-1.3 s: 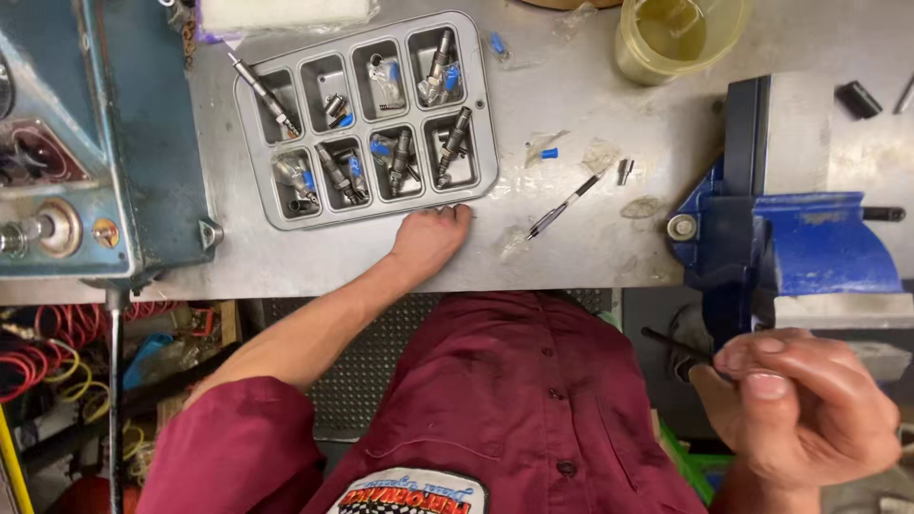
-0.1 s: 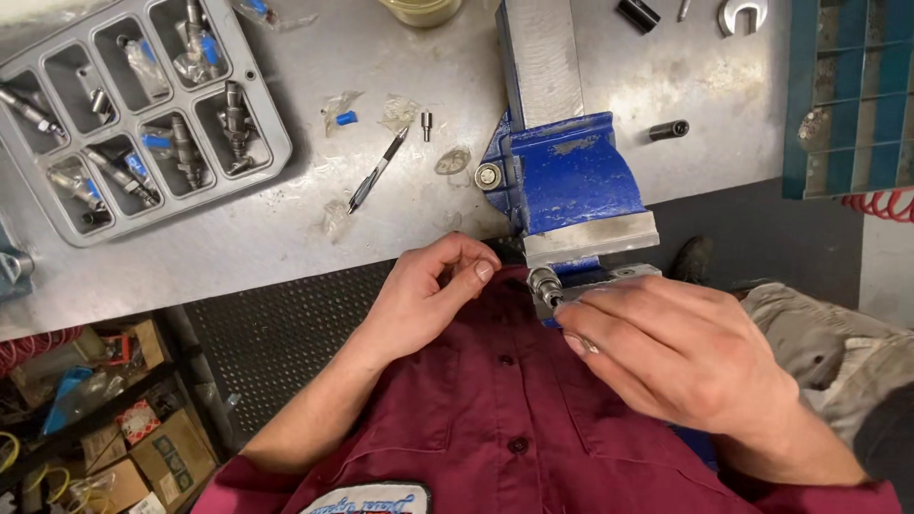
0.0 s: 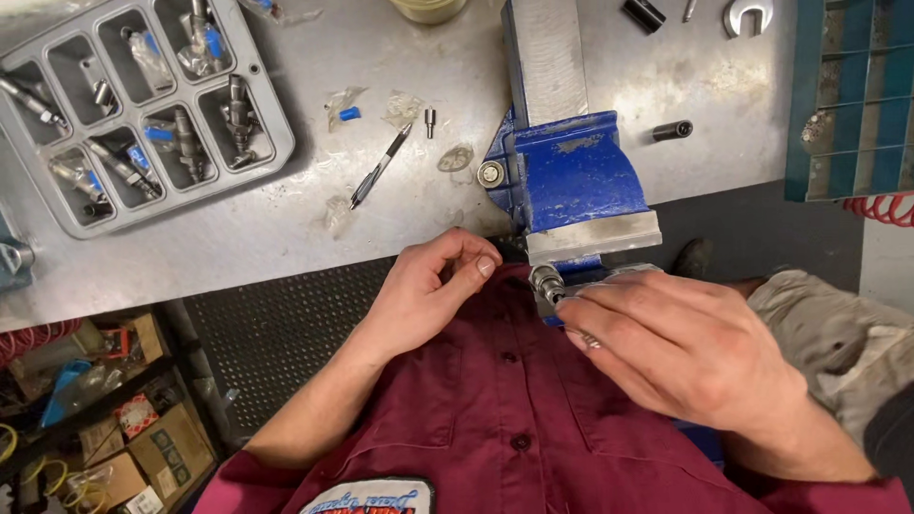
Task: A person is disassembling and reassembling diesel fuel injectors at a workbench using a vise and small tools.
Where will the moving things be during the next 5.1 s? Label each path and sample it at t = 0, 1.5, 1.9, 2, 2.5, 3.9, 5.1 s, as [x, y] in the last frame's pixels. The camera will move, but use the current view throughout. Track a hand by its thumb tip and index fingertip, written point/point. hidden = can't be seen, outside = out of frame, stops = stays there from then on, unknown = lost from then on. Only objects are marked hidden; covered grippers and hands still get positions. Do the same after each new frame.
thin steel plunger rod: [586, 337] [593, 330] [745, 296] [751, 295] [503, 175] [451, 115] [459, 105]
left hand: [489, 263]/[497, 262] [443, 242]/[453, 235] [394, 251]/[403, 245] [377, 255]/[388, 250] [81, 153]/[95, 156] [79, 99]/[75, 102] [48, 95]/[34, 78]
right hand: [573, 339]/[570, 311] [569, 333]/[565, 310] [730, 344]/[710, 277] [720, 329]/[680, 294] [406, 203]/[424, 180] [367, 166]/[381, 151] [267, 235]/[253, 212]

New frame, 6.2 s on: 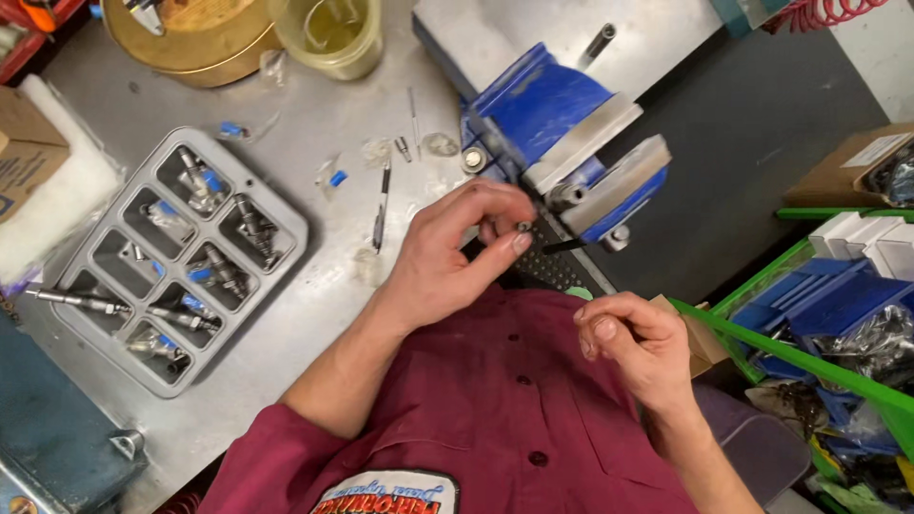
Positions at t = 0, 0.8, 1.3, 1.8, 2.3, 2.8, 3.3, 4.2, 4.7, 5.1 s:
small dark injector spacer disc: hidden hidden hidden [391, 341] hidden hidden hidden hidden [655, 217] [635, 179]
small dark cylindrical injector part: [524, 227] [586, 191] hidden hidden hidden hidden hidden hidden hidden hidden
left hand: [525, 238]/[528, 226] [587, 194]/[585, 183] [585, 194]/[587, 178] [112, 281]/[108, 277] [132, 258]/[133, 257] [187, 242]/[203, 247] [589, 182]/[579, 181] [586, 171]/[600, 176] [586, 183]/[590, 179] [552, 196]/[563, 186]
right hand: [592, 326]/[579, 326] [618, 265]/[596, 271] [592, 281]/[577, 283] [391, 353]/[391, 351] [344, 347]/[342, 344] [362, 340]/[350, 334] [573, 293]/[558, 278] [662, 250]/[639, 237] [646, 231]/[650, 205] [640, 178]/[642, 171]

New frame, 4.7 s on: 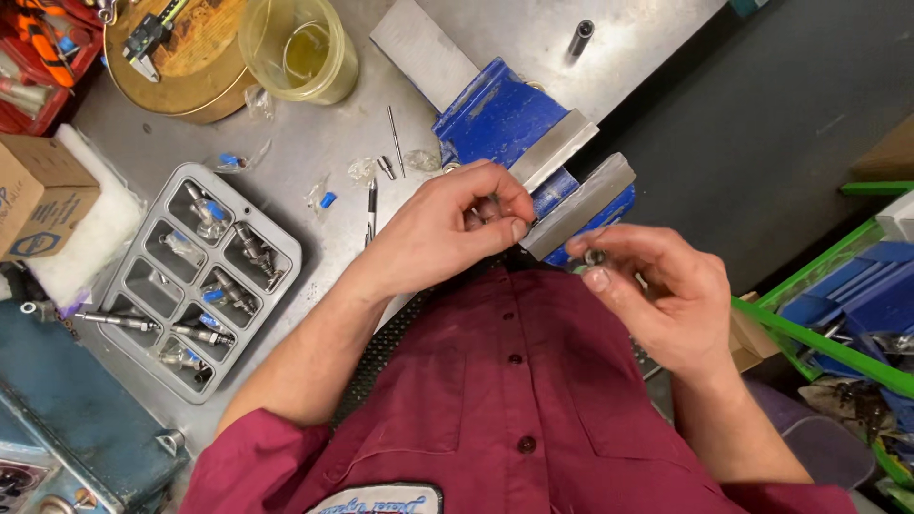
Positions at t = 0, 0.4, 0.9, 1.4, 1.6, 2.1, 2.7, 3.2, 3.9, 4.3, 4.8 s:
small dark injector spacer disc: [593, 258] [557, 221] [518, 224] [516, 221] [537, 222] [503, 237] [496, 232] [526, 228] [508, 231] stops
left hand: [517, 226]/[524, 221] [485, 239]/[499, 228] [432, 269]/[448, 262] [412, 279]/[427, 273] [417, 278]/[433, 272] [447, 266]/[466, 261] [437, 260]/[453, 253] [437, 258]/[452, 255] [428, 264]/[443, 260] stops
right hand: [584, 273]/[587, 246] [576, 218]/[581, 209] [553, 221]/[556, 205] [557, 217]/[568, 207] [572, 222]/[587, 205] [513, 241]/[549, 214] [503, 237]/[535, 216] [545, 239]/[570, 214] [522, 240]/[557, 216] [515, 237]/[548, 217] [527, 241]/[546, 217]

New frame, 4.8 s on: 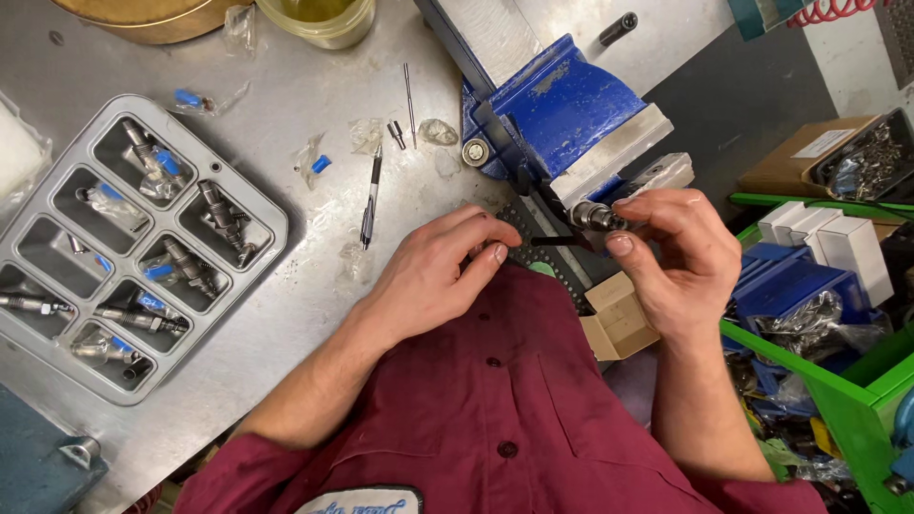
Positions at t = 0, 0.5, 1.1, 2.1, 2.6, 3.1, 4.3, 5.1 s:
small dark injector spacer disc: [620, 223] [614, 226] [762, 203] [416, 193] stops
silver pen-style pick tool: hidden hidden hidden hidden hidden hidden [724, 141] [750, 173]
left hand: [499, 249]/[513, 246] [502, 248]/[519, 246] [510, 256]/[526, 248] [408, 317]/[411, 300] [314, 318]/[324, 300] [383, 254]/[392, 235] [606, 231]/[596, 210] [538, 154]/[537, 128]
right hand: [609, 233]/[627, 210] [616, 228]/[620, 216] [742, 210]/[756, 191] [430, 203]/[415, 185] [391, 227]/[390, 218] [714, 157]/[697, 157] [660, 206]/[646, 181] [665, 215]/[666, 188]

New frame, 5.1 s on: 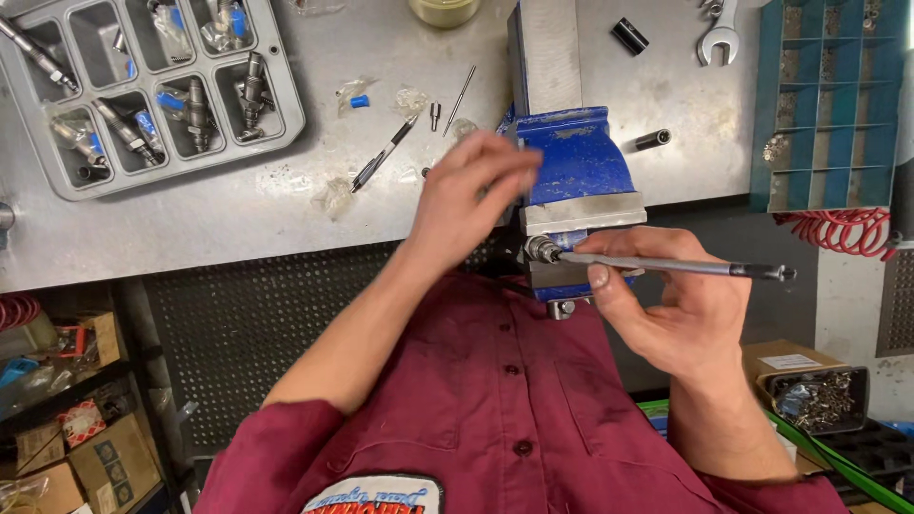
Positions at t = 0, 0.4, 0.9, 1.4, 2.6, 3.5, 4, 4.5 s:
silver pen-style pick tool: [674, 266] [694, 262] [729, 238] [730, 280] outside [832, 151] outside outside
left hand: [530, 177]/[541, 159] [562, 89]/[577, 78] [544, 220]/[558, 208] [565, 263]/[573, 244] [590, 171]/[583, 169] [840, 252]/[838, 243] [890, 166]/[905, 139] [895, 148]/[903, 135]
right hand: [596, 268]/[608, 247] [618, 274]/[629, 253] [636, 253]/[657, 227] [627, 277]/[661, 254] [889, 180]/[908, 179] [809, 156]/[814, 149] outside outside

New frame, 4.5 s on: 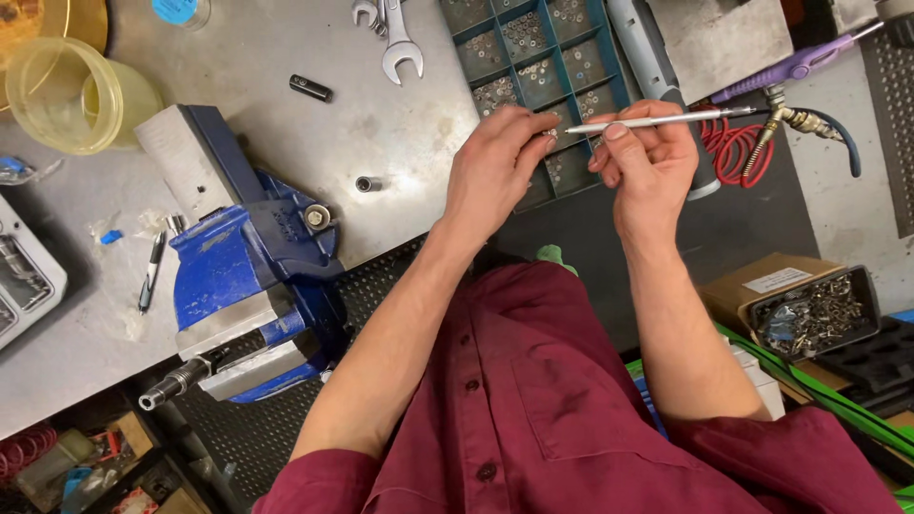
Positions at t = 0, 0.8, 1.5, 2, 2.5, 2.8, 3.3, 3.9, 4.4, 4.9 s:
silver pen-style pick tool: [663, 120] [660, 117] [593, 136] [581, 142] [629, 134] [628, 141] [645, 147] [666, 171] [630, 179] [575, 195]
left hand: [549, 138]/[556, 120] [521, 148]/[522, 137] [511, 140]/[536, 129] [522, 153]/[542, 127] [514, 136]/[526, 122] [520, 142]/[527, 136] [510, 142]/[522, 134] [504, 139]/[527, 126] [486, 163]/[499, 140] [506, 143]/[540, 101]
right hand: [612, 121]/[626, 119] [616, 137]/[622, 127] [556, 155]/[566, 129] [557, 157]/[563, 135] [607, 145]/[604, 139] [608, 152]/[602, 150] [623, 162]/[614, 158] [625, 169]/[617, 166] [589, 180]/[594, 172] [548, 197]/[546, 192]

